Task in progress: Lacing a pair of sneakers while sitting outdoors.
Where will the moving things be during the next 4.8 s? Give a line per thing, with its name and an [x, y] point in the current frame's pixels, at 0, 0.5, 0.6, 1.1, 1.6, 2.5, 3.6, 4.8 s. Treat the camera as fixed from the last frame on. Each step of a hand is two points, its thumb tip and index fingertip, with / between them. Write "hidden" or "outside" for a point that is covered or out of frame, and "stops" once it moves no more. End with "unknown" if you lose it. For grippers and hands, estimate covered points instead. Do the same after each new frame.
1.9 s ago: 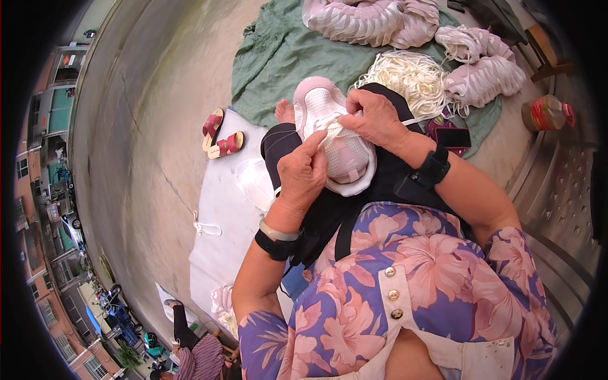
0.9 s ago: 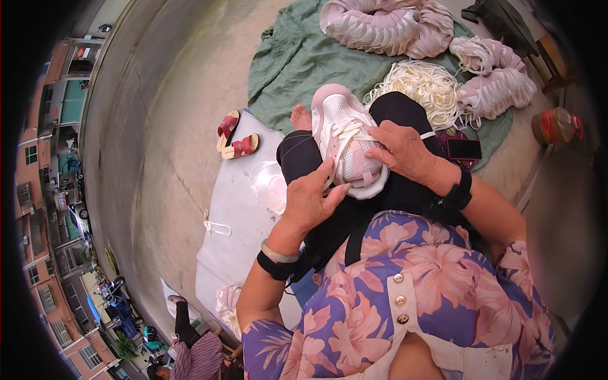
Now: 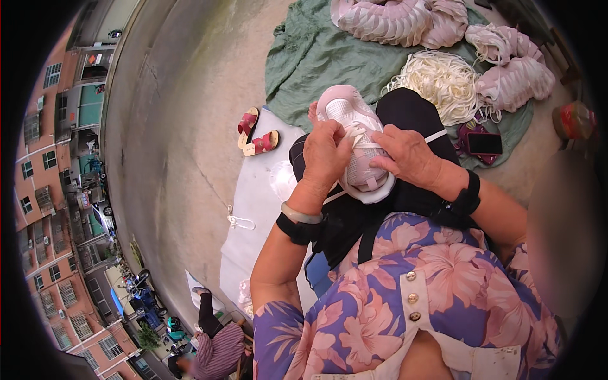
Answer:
left hand: [347, 138]/[339, 135] [344, 135]/[340, 132] [342, 129]/[339, 126] [343, 143]/[331, 133] [345, 163]/[335, 158] [258, 218]/[257, 216] [324, 132]/[333, 143] [335, 145]/[333, 143]
right hand: [377, 164]/[373, 136] [375, 165]/[371, 139] [375, 166]/[370, 141] [380, 154]/[378, 140] [389, 140]/[394, 143] [503, 106]/[498, 98] [377, 120]/[376, 125] [383, 137]/[387, 131]

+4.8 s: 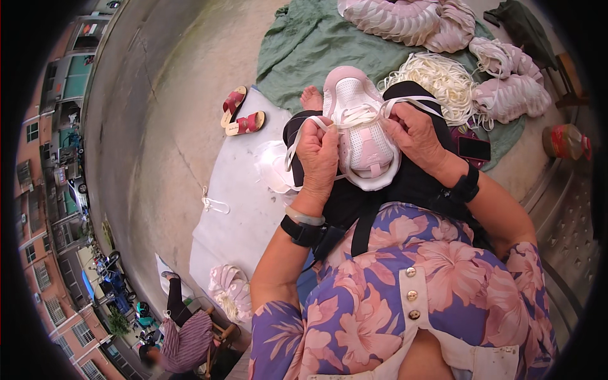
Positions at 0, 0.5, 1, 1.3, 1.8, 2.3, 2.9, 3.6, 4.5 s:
white shoelace: [359, 116] [360, 118] [348, 119] [341, 119] [356, 119] [360, 119] [356, 121] [374, 117] [360, 124]
left hand: [334, 126]/[332, 124] [342, 135]/[329, 131] [347, 148]/[334, 130] [338, 142]/[337, 129] [338, 145]/[337, 130] [326, 125]/[315, 115] [328, 117]/[341, 121] [368, 131]/[367, 123] [258, 183]/[258, 185]
right hand: [385, 124]/[391, 119] [387, 123]/[398, 125] [358, 143]/[360, 137] [349, 138]/[352, 132] [478, 149]/[482, 153] [454, 146]/[455, 135] [435, 146]/[434, 139] [383, 145]/[387, 117] [392, 142]/[387, 122]

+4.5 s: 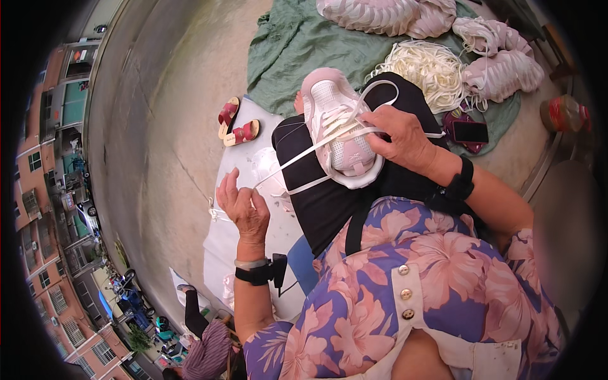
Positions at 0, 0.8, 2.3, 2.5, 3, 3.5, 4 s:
pink and white sneaker upper: [342, 127] [339, 129] [332, 135] [332, 134] stops
white shoelace: [340, 123] [337, 123] [309, 143] [330, 123] [362, 118] [361, 120] [330, 121]
left hand: [251, 193]/[252, 194] [317, 151]/[313, 145] [298, 151]/[294, 150] [321, 139]/[319, 135] [376, 140]/[385, 130] [381, 141]/[378, 136] [236, 134]/[251, 148]
right hand: [374, 137]/[366, 117] [359, 116]/[363, 111] [321, 134]/[305, 133] [412, 30]/[377, 26] [521, 26]/[500, 10] [520, 44]/[502, 31] [545, 67]/[533, 51]

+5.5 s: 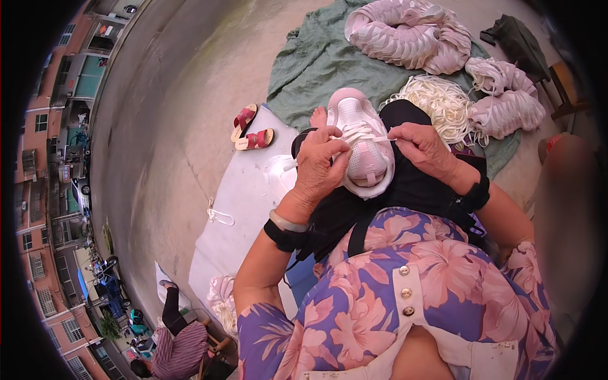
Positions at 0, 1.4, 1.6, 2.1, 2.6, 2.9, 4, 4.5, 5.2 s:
left hand: [343, 154]/[344, 150] [357, 153]/[357, 149] [359, 152]/[358, 148] [358, 152]/[359, 146] [357, 154]/[349, 151] [344, 156]/[339, 151] [351, 160]/[349, 153] [353, 157]/[354, 149] [351, 156]/[355, 146]
right hand: [403, 142]/[395, 136] [379, 153]/[375, 143] [376, 150]/[375, 144] [374, 152]/[372, 144] [452, 148]/[453, 144] [400, 150]/[400, 140] [407, 142]/[400, 129] [384, 157]/[382, 150] [376, 148]/[375, 141]

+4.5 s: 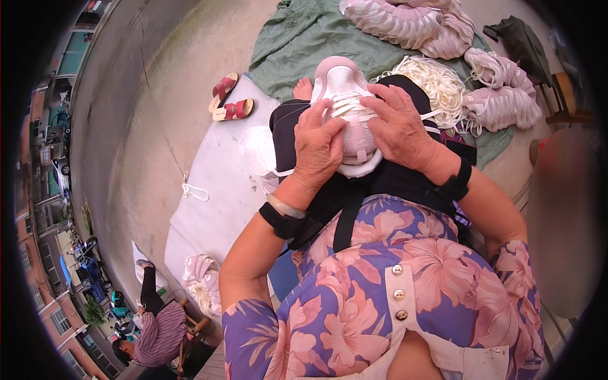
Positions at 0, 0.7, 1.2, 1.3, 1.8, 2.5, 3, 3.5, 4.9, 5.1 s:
pink and white sneaker upper: [349, 117] [349, 115] [348, 117] [349, 116] [352, 117] [357, 113] [356, 114] [351, 115] [358, 114] [361, 113]
left hand: [341, 131]/[343, 122] [339, 129]/[344, 119] [341, 130]/[344, 120] [343, 130]/[344, 120] [351, 121]/[347, 117] [268, 141]/[265, 126] [248, 137]/[251, 134] [240, 160]/[242, 158] [326, 116]/[327, 126] [328, 109]/[330, 120]
right hand: [376, 134]/[375, 126] [369, 123]/[367, 115] [371, 126]/[370, 117] [370, 127]/[368, 118] [372, 127]/[370, 118] [385, 104]/[384, 96] [390, 115]/[394, 114] [401, 123]/[404, 119] [393, 113]/[388, 118] [395, 104]/[387, 102]

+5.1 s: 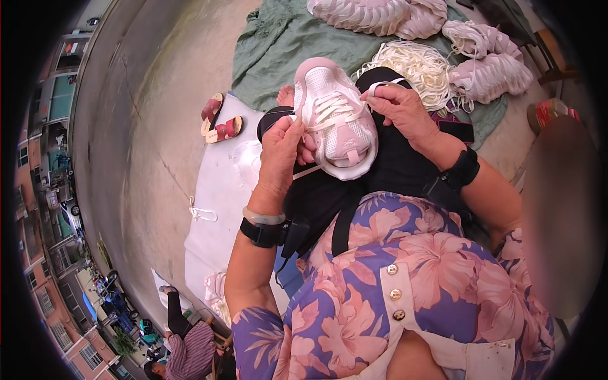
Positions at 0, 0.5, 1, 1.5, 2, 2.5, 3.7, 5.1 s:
left hand: [302, 120]/[307, 131] [301, 130]/[307, 132] [308, 140]/[312, 147] [309, 137]/[313, 145] [311, 130]/[315, 138] [318, 128]/[312, 135] [313, 134]/[308, 141] [313, 145]/[306, 130]
right hand: [368, 101]/[361, 100] [373, 107]/[368, 104] [371, 113]/[369, 108] [370, 122]/[367, 115] [366, 117]/[371, 112] [362, 121]/[370, 112] [363, 132]/[367, 123] [342, 142]/[343, 141]

